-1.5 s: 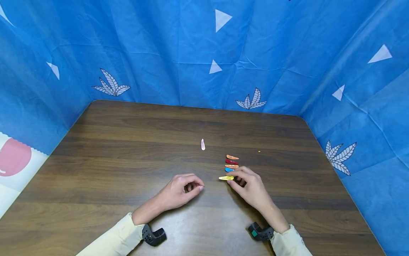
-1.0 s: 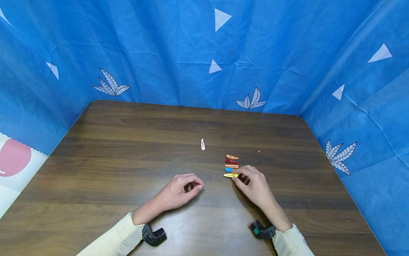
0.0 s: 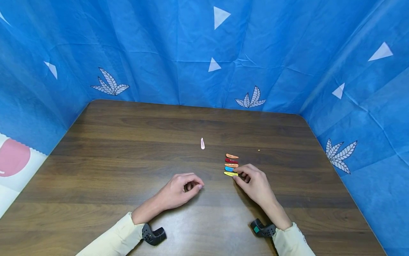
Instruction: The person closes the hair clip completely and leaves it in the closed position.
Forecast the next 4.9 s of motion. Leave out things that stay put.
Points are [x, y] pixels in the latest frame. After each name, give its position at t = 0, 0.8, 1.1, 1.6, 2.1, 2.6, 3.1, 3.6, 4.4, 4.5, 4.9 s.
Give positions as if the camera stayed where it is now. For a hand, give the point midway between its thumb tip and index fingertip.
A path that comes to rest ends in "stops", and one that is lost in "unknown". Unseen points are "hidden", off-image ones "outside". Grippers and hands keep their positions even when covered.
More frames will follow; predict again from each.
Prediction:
pale pink hair clip: [203, 144] [203, 144] [203, 144] [203, 144] [203, 144] [202, 145] [202, 144] [202, 150] [201, 163] [201, 163] [204, 165]
right hand: [234, 176] [232, 173] [228, 170] [215, 159] [204, 151] [200, 148] [199, 150] [200, 155] [203, 165] [204, 165] [206, 166]

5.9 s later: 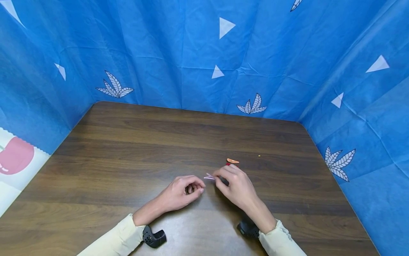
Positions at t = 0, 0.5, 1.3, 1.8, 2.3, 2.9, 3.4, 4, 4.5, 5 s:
pale pink hair clip: [210, 177] [209, 185] [208, 188] stops
right hand: [214, 179] [213, 186] [209, 190] [208, 191] stops

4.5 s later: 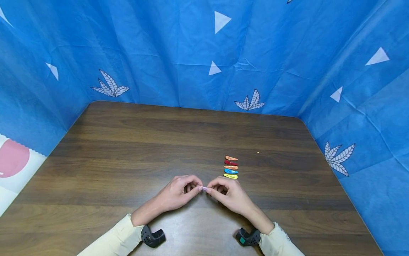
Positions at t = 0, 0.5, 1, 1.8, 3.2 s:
pale pink hair clip: [204, 188] [205, 188] [205, 188] [205, 187] [228, 178]
right hand: [206, 193] [207, 192] [207, 192] [207, 191] [229, 182]

